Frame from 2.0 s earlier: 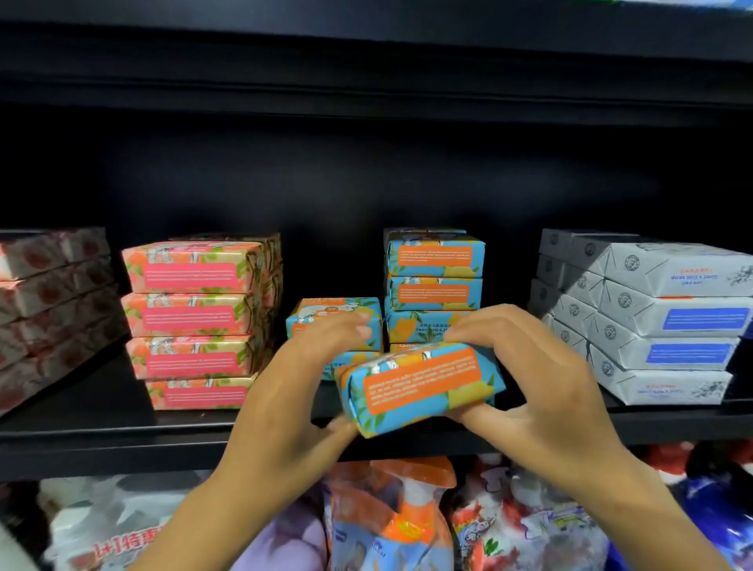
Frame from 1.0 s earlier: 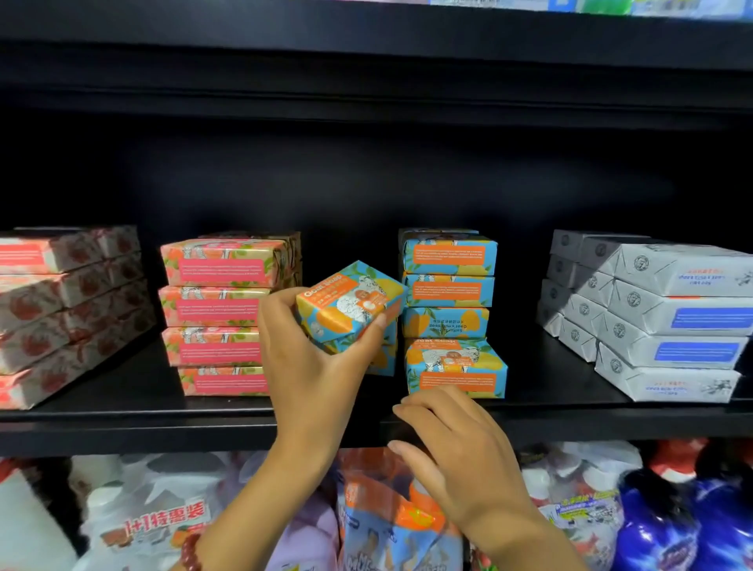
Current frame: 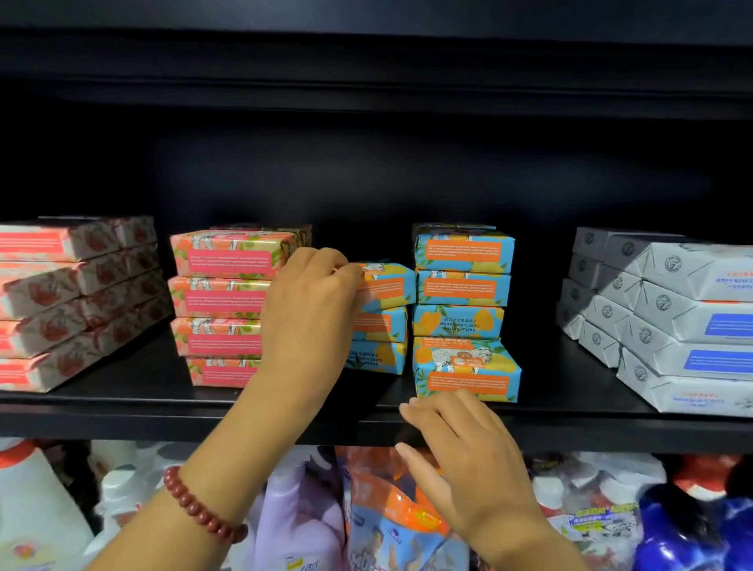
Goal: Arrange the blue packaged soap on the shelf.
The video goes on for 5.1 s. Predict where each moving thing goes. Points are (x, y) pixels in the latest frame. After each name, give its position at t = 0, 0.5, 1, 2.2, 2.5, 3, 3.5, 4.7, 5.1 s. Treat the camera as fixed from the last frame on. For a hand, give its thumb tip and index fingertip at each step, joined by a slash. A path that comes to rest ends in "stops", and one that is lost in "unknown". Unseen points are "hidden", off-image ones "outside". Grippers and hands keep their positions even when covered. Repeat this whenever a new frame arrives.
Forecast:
blue and orange soap bar: (466, 369) (466, 369) (461, 377) (445, 370) (426, 380) (427, 366) (383, 355) (370, 246) (378, 251)
left hand: (363, 296)/(350, 273) (345, 323)/(354, 306) (373, 381)/(362, 400) (428, 406)/(407, 324) (418, 436)/(397, 342) (416, 419)/(399, 322) (393, 397)/(367, 315) (392, 249)/(345, 226) (383, 245)/(353, 229)
right hand: (399, 455)/(404, 415) (408, 437)/(407, 409) (441, 401)/(451, 355) (484, 376)/(478, 344) (435, 425)/(452, 329) (430, 401)/(454, 350) (434, 399)/(450, 338) (417, 447)/(421, 408) (418, 448)/(422, 407)

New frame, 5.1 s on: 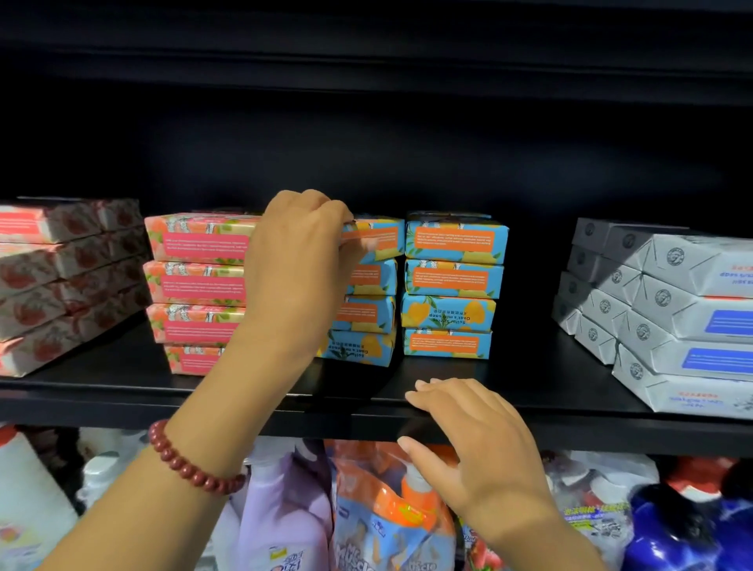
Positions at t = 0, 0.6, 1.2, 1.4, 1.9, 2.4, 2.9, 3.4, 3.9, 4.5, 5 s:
blue and orange soap bar: (365, 238) (358, 235) (343, 232) stops
blue and orange soap bar: (456, 240) (456, 240) (456, 240) (452, 239) (454, 288) (414, 352) (401, 379) (388, 374) (317, 382) (339, 373) (336, 359)
left hand: (370, 232)/(340, 214) (322, 232)/(346, 202) (377, 367)/(366, 374) (379, 373)/(364, 394) (369, 326)/(376, 334) (408, 383)/(397, 329) (403, 436)/(382, 342) (382, 449)/(367, 319) (336, 419)/(312, 338) (331, 388)/(329, 366) (316, 390)/(324, 357)
right hand: (402, 443)/(408, 401) (400, 445)/(406, 401) (460, 293)/(476, 252) (447, 269)/(463, 220) (485, 302)/(488, 271) (429, 382)/(451, 294) (429, 392)/(436, 334) (393, 398)/(420, 341) (392, 417)/(415, 357) (418, 426)/(428, 399) (417, 423)/(427, 401)

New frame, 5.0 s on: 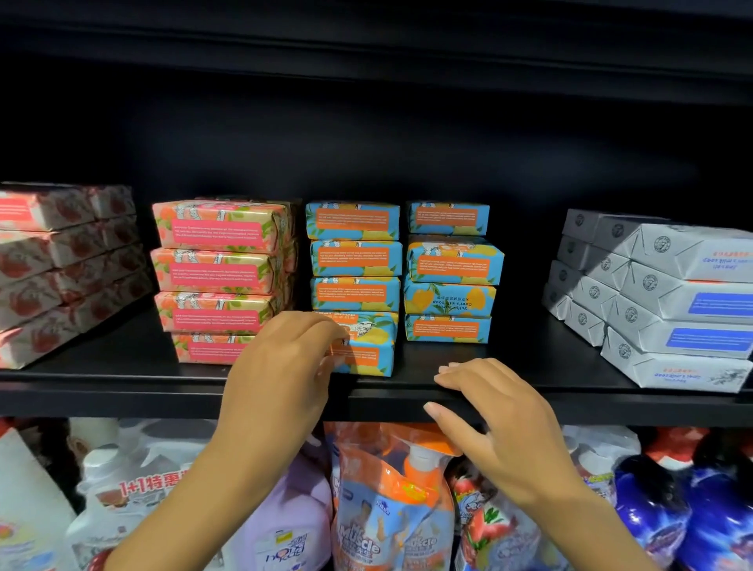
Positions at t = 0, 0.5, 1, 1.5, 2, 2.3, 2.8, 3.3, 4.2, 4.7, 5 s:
blue and orange soap bar: (454, 261) (454, 261) (450, 265) (423, 325) (429, 335) (447, 322) (444, 300) (415, 312) (359, 300) (339, 289) (339, 289)
blue and orange soap bar: (448, 299) (448, 299) (448, 299) (448, 299) (448, 299) (448, 299) (448, 299) (448, 299) (448, 299) (448, 299) (433, 284)
left hand: (325, 376)/(333, 344) (326, 364)/(333, 334) (391, 366)/(376, 383) (412, 313)/(422, 326) (425, 369)/(406, 312) (410, 311)/(413, 317) (429, 351)/(408, 296) (413, 358)/(382, 282) (332, 335)/(331, 299) (360, 357)/(348, 361) (359, 359)/(347, 378)
right hand: (427, 403)/(434, 383) (432, 392)/(434, 370) (451, 301)/(460, 252) (448, 323)/(444, 304) (428, 367)/(432, 305) (481, 338)/(472, 309) (454, 335)/(469, 235) (445, 338)/(454, 296) (403, 403)/(414, 376) (433, 343)/(444, 305) (439, 323)/(446, 272)

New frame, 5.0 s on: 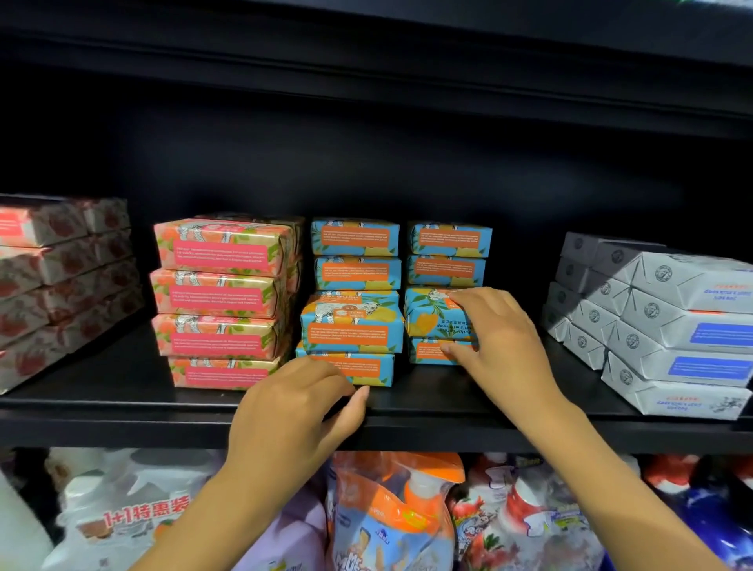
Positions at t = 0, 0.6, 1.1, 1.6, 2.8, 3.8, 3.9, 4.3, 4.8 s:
blue and orange soap bar: (445, 313) (478, 331) (406, 363) (412, 365) (396, 366) (378, 294) (372, 293) (360, 293) (360, 293)
blue and orange soap bar: (433, 351) (433, 351) (433, 351) (433, 351) (433, 351) (433, 351) (433, 351) (433, 351) (458, 362)
left hand: (365, 386)/(350, 404) (364, 341)/(376, 368) (399, 397)/(391, 328) (415, 429)/(383, 312) (391, 398)/(368, 320) (348, 301)/(334, 283) (339, 301)/(326, 281) (373, 370)/(361, 376) (378, 385)/(358, 405)
right hand: (442, 346)/(449, 294) (485, 344)/(498, 314) (434, 395)/(465, 289) (448, 368)/(457, 353) (427, 401)/(444, 347) (430, 432)/(432, 401) (430, 433)/(432, 401) (446, 390)/(445, 378) (437, 366)/(445, 323)

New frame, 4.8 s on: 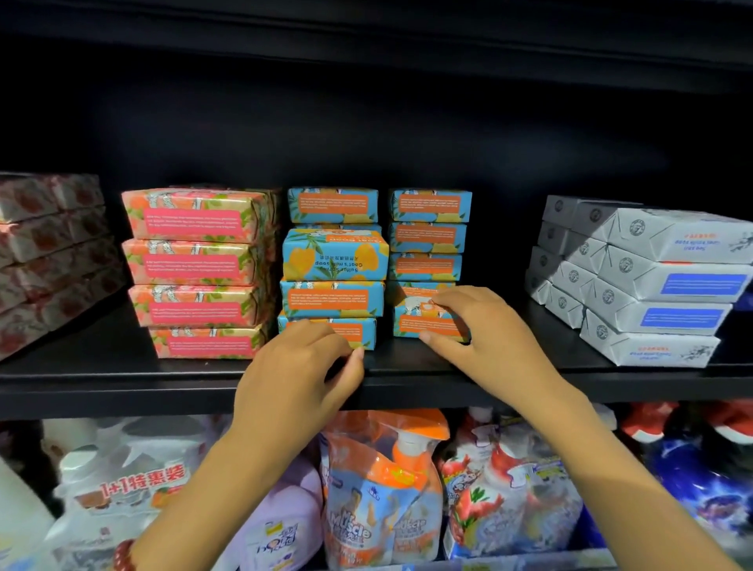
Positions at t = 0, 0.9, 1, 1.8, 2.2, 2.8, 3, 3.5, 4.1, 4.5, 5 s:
blue and orange soap bar: (432, 316) (447, 340) (446, 344) (449, 355) (462, 321) (376, 231) (355, 205) (353, 218) (337, 216) stops
left hand: (360, 346)/(342, 368) (439, 363)/(415, 324) (426, 362)/(403, 325) (435, 394)/(403, 296) (439, 389)/(399, 267) (376, 262)/(327, 191) (370, 220)/(306, 164) (337, 224)/(321, 202) (376, 349)/(364, 363) (379, 351)/(367, 364) (382, 354)/(369, 366)
right hand: (419, 329)/(427, 288) (440, 364)/(447, 292) (432, 394)/(451, 288) (467, 367)/(455, 272) (450, 347)/(484, 291) (416, 379)/(427, 337) (412, 397)/(414, 358) (413, 397)/(415, 358) (429, 289)/(439, 258) (436, 242)/(443, 240) (444, 238)/(450, 213)

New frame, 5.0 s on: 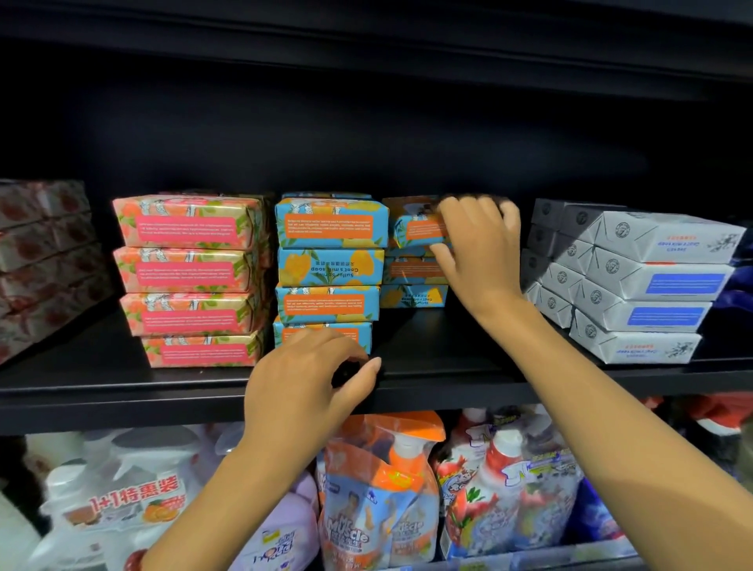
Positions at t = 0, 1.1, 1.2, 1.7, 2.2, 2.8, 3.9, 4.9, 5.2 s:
blue and orange soap bar: (426, 224) (416, 330) (412, 333) (406, 350) (365, 359) (327, 361) (317, 339) stops
blue and orange soap bar: (425, 239) (425, 239) (425, 239) (425, 239) (425, 239) (425, 239) (425, 239) (456, 263) (455, 299)
left hand: (379, 359)/(365, 370) (405, 367)/(381, 292) (403, 375)/(376, 289) (401, 378)/(391, 294) (370, 405)/(343, 320) (337, 391)/(314, 343) (411, 367)/(396, 349) (443, 336)/(444, 350) (433, 302)/(432, 300)
right hand: (437, 242)/(442, 217) (436, 329)/(444, 297) (446, 329)/(447, 304) (420, 365)/(427, 266) (388, 376)/(397, 335) (396, 390)/(407, 367) (431, 311)/(436, 290) (467, 286)/(476, 254) (474, 307)/(473, 286)

